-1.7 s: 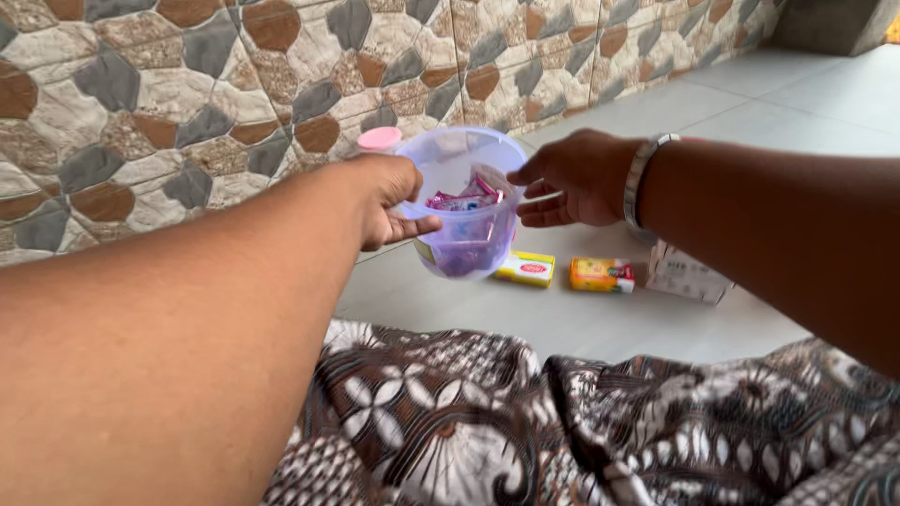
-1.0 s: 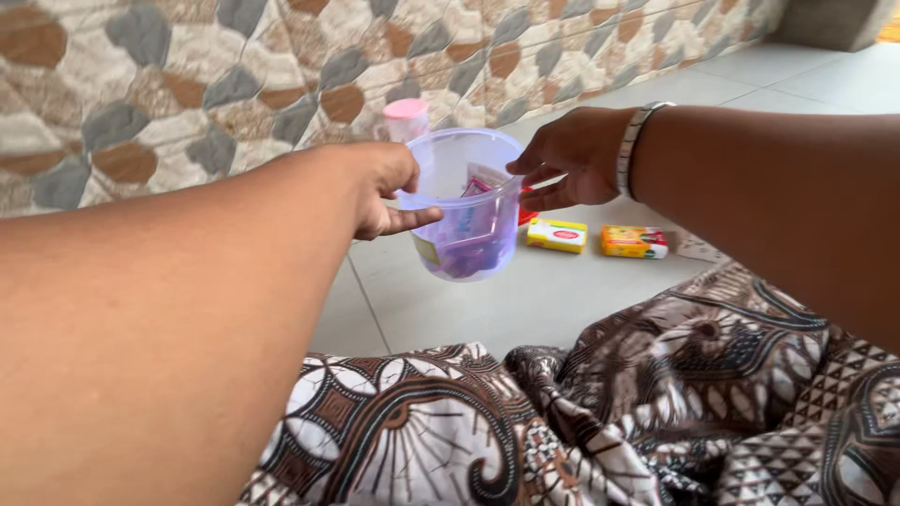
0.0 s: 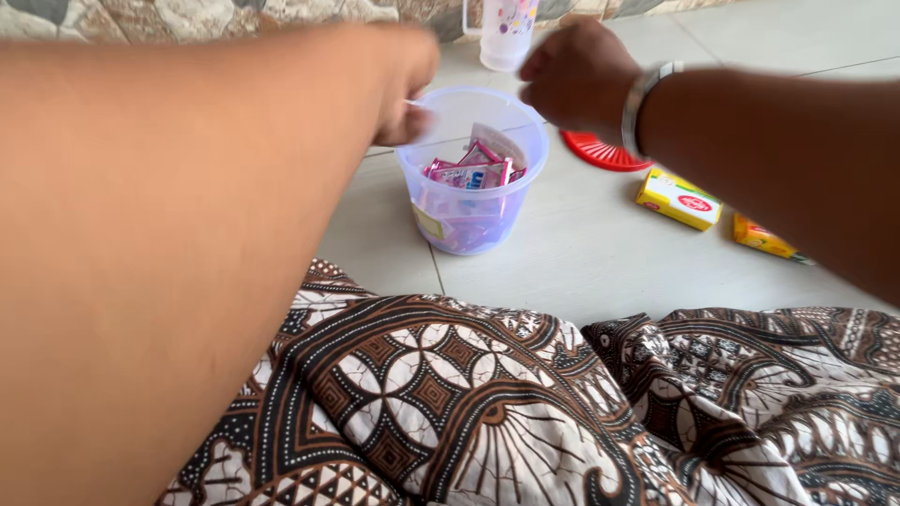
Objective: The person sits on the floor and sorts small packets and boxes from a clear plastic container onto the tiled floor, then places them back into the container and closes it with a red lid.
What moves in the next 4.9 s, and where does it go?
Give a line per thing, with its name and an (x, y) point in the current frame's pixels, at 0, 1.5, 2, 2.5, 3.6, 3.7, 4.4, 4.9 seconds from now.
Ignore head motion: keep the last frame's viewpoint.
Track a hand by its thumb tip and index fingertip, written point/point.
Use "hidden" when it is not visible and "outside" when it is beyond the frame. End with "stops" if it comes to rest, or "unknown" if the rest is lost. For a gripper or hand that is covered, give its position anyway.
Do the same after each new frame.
pink Klin detergent sachet: hidden (646, 215) (589, 255) stops
pink Klin detergent sachet: hidden hidden hidden hidden (478, 177) (478, 174) (499, 113) (683, 197)
left hand: (437, 164)/(431, 174) (613, 202)/(620, 200) (578, 223)/(551, 220) (530, 67)/(528, 94) (466, 135)/(476, 154) (473, 138)/(491, 152) (472, 109)/(482, 106) (640, 181)/(658, 176)
right hand: (529, 93)/(527, 84) (680, 217)/(675, 219) (651, 234)/(645, 231) (579, 76)/(572, 88) (471, 169)/(485, 170) (481, 163)/(494, 169) (524, 98)/(519, 108) (722, 189)/(707, 197)

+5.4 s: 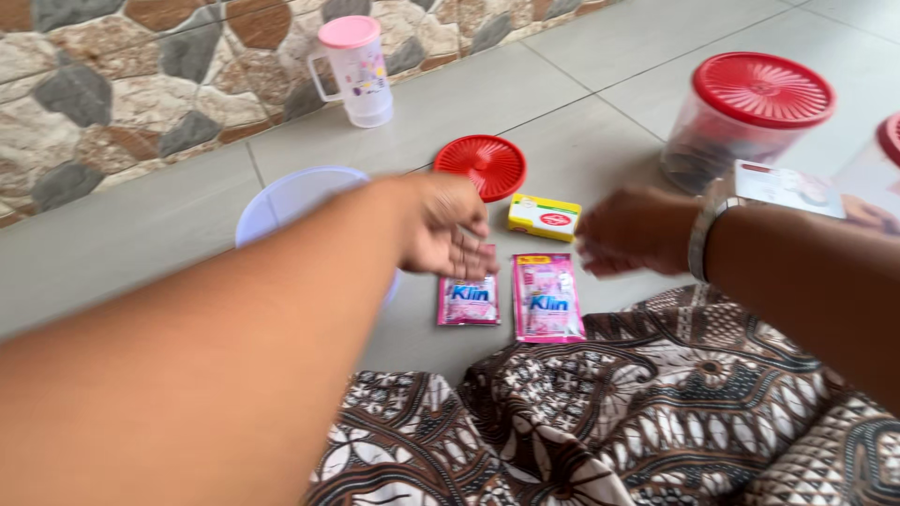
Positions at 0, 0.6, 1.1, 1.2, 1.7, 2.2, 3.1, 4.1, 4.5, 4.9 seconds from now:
pink Klin detergent sachet: hidden (333, 251) (333, 260) (330, 256) (390, 136) (534, 253) (545, 303) stops
pink Klin detergent sachet: hidden hidden hidden hidden hidden hidden hidden (358, 263) (416, 166) (501, 267)
left hand: (483, 228)/(483, 237) (289, 183)/(308, 234) (311, 211)/(347, 236) (310, 212)/(350, 232) (371, 151)/(379, 149) (505, 229)/(515, 227) (320, 182)/(341, 199) (315, 203)/(336, 227) (360, 148)/(372, 167) (474, 218)/(476, 232)
right hand: (584, 229)/(571, 241) (341, 223)/(349, 229) (340, 258)/(359, 260) (361, 256)/(376, 256) (403, 129)/(403, 131) (568, 246)/(565, 249) (375, 195)/(371, 195) (392, 229)/(381, 240) (433, 135)/(436, 149) (525, 248)/(528, 248)

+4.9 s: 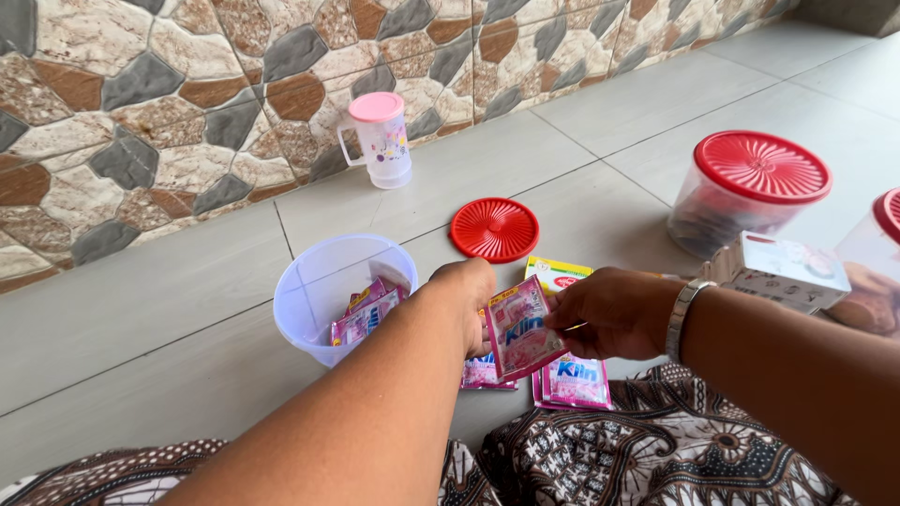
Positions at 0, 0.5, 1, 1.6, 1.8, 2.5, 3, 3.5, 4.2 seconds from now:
pink Klin detergent sachet: (523, 329) (497, 382) stops
pink Klin detergent sachet: hidden hidden hidden (376, 307) (369, 269) (599, 324) (588, 376) stops
pink Klin detergent sachet: hidden hidden hidden hidden hidden hidden hidden (366, 323) (359, 280)
left hand: (499, 281)/(498, 292) (403, 245)/(416, 258) (332, 260)/(356, 280) (342, 268)/(356, 279) (340, 262)/(351, 269) (559, 293)/(557, 287) (442, 242)/(454, 247) (327, 257)/(353, 280) (334, 261)/(345, 265)
right hand: (549, 313)/(552, 313) (496, 287)/(501, 288) (380, 290)/(360, 303) (381, 286)/(379, 284) (379, 253)/(368, 253) (639, 312)/(628, 317) (510, 248)/(505, 258) (399, 309)/(371, 289) (361, 237)/(354, 243)

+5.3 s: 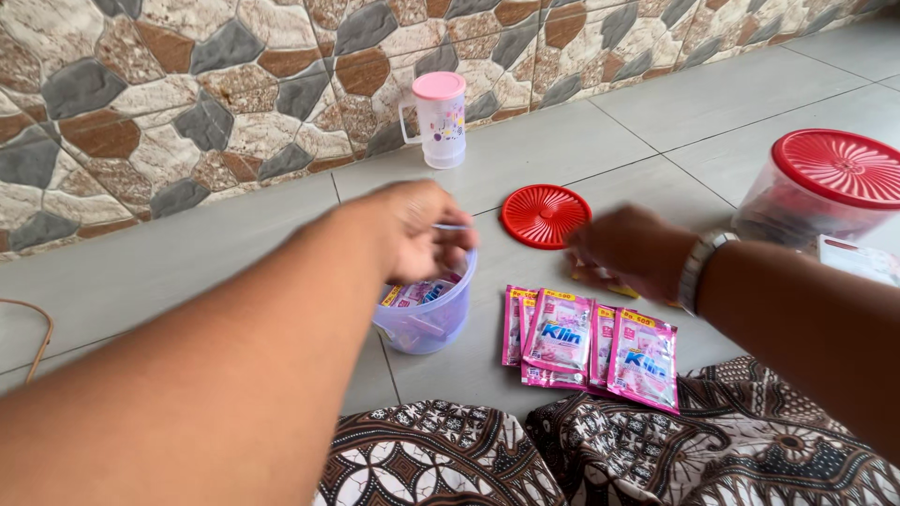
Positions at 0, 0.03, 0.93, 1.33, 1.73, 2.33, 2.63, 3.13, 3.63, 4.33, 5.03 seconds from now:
pink Klin detergent sachet: hidden hidden (433, 300) (436, 274) (572, 226) (653, 353) stops
left hand: (462, 215)/(465, 224) (448, 209)/(452, 220) (392, 222)/(401, 248) (392, 223)/(402, 240) (532, 183)/(547, 191) (589, 261)/(576, 274) (481, 221)/(491, 228) (436, 296)/(442, 281) (438, 307)/(432, 270) (426, 304)/(433, 290) (417, 272)/(417, 270)
right hand: (563, 238)/(563, 248) (548, 226)/(548, 238) (431, 294)/(448, 290) (434, 248)/(438, 252) (607, 203)/(587, 216) (692, 294)/(689, 297) (593, 255)/(573, 255) (549, 239)/(539, 242) (562, 232)/(552, 237) (579, 221)/(572, 230) (540, 224)/(533, 231)

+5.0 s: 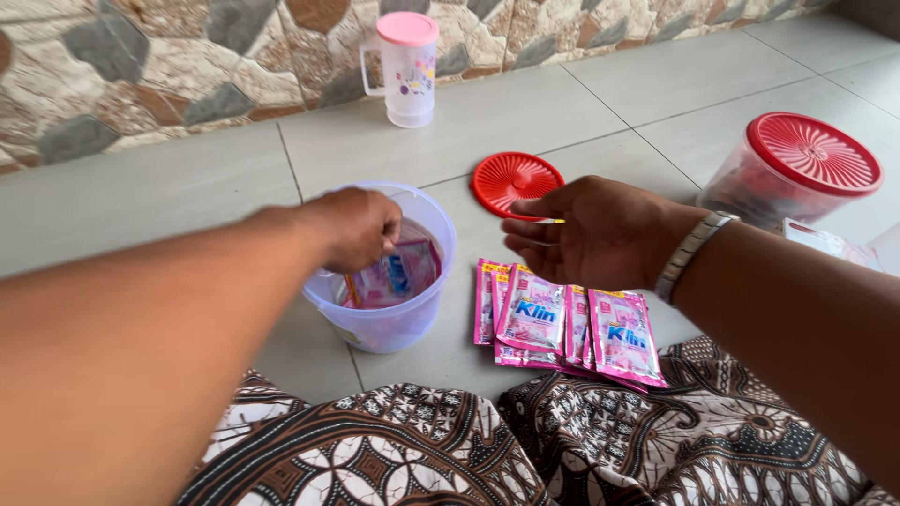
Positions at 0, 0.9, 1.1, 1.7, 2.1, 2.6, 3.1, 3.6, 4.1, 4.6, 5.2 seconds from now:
pink Klin detergent sachet: (394, 274) (613, 239) (610, 245) (537, 297) (537, 297) (537, 297) (537, 297) (537, 297) (537, 297) hidden hidden
pink Klin detergent sachet: hidden hidden hidden hidden hidden (382, 268) (486, 170) (598, 218) (589, 254) (534, 303) (534, 303)
left hand: (384, 250)/(383, 248) (587, 210)/(579, 207) (492, 165)/(492, 172) (401, 264)/(386, 273) (401, 270)/(385, 265) (384, 266)/(377, 257) (497, 165)/(502, 170) (597, 161)/(598, 178) (518, 198)/(521, 203) (397, 266)/(408, 257) (399, 300)/(413, 294)
right hand: (526, 203)/(516, 210) (665, 239)/(650, 247) (657, 245)/(642, 251) (594, 264)/(583, 271) (580, 249)/(568, 255) (601, 233)/(582, 237) (593, 234)/(575, 253) (675, 222)/(655, 225) (620, 250)/(608, 257) (585, 281)/(582, 289) (588, 247)/(572, 253)

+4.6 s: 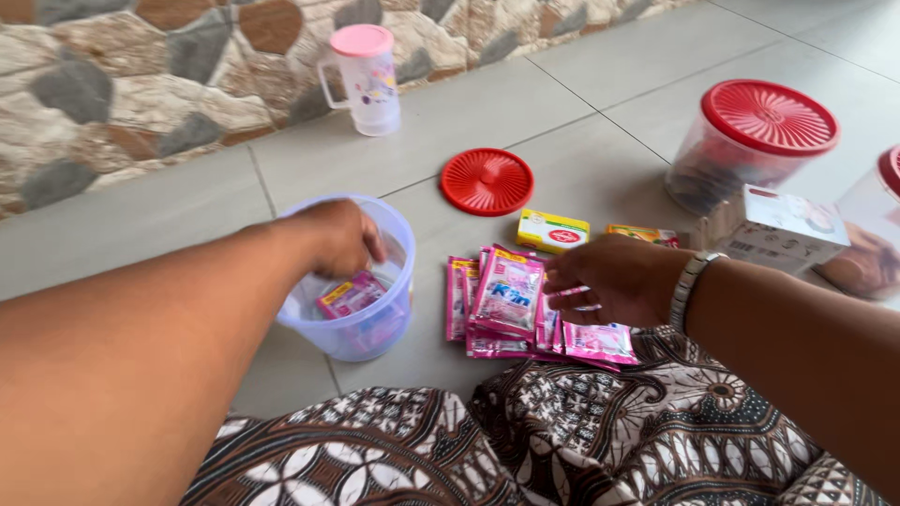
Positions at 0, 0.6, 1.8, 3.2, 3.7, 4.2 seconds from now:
translucent purple plastic container: (349, 281) (349, 281) (339, 239) (380, 243) (388, 253) (372, 258)
pink Klin detergent sachet: (353, 297) hidden (351, 282) (606, 320) stops
left hand: (370, 271)/(382, 262) (374, 304)/(389, 297) (353, 267)/(357, 263) (484, 215)/(480, 210) (366, 212)/(382, 187) (291, 226)/(292, 229)
right hand: (553, 269)/(552, 276) (551, 235)/(538, 242) (537, 223)/(525, 232) (647, 302)/(654, 308) (585, 274)/(574, 276) (446, 245)/(444, 254)

